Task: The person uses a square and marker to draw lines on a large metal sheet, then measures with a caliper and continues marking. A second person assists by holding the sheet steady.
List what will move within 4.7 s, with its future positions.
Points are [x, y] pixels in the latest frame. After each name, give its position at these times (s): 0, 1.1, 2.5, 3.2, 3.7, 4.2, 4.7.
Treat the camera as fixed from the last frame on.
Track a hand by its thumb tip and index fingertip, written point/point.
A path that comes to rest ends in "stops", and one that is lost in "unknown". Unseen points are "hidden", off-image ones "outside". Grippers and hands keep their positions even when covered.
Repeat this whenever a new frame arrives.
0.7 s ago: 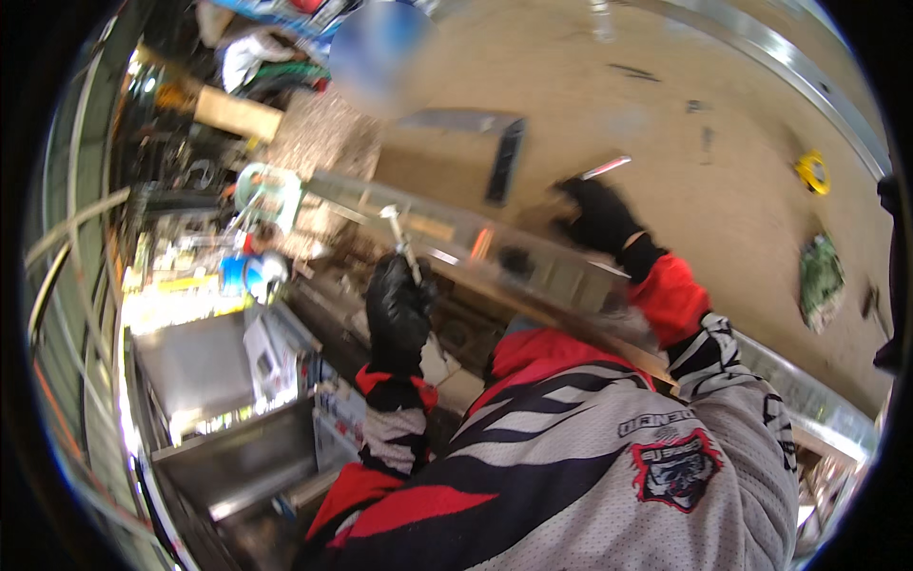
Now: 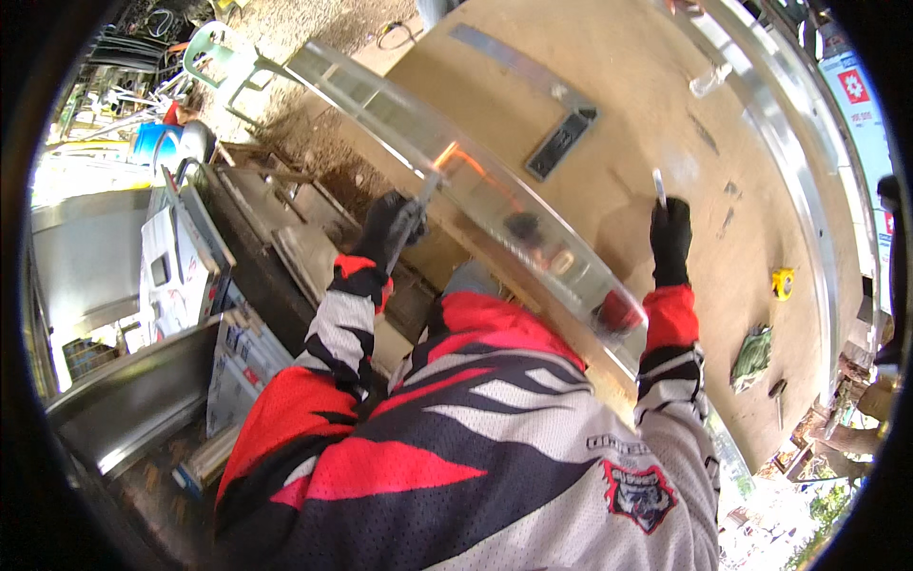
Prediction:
metal caliper: [414, 217] [441, 209] [444, 211] [448, 217] [447, 211] [416, 214] [588, 287]
red and white marker pen: [660, 196] [656, 224] [503, 170] [493, 173] [503, 182] [615, 231] [665, 391]
small white marker cap: [656, 177] [658, 216] [640, 200] stops
left hand: [416, 206]/[422, 215] [456, 190]/[452, 204] [459, 191]/[451, 195] [460, 198]/[444, 202] [460, 192]/[451, 197] [417, 214]/[418, 220] [576, 306]/[587, 286]
right hand: [655, 207]/[663, 203] [650, 223]/[651, 231] [489, 173]/[484, 166] [477, 178]/[477, 172] [488, 185]/[485, 177] [591, 222]/[594, 210] [660, 384]/[663, 371]

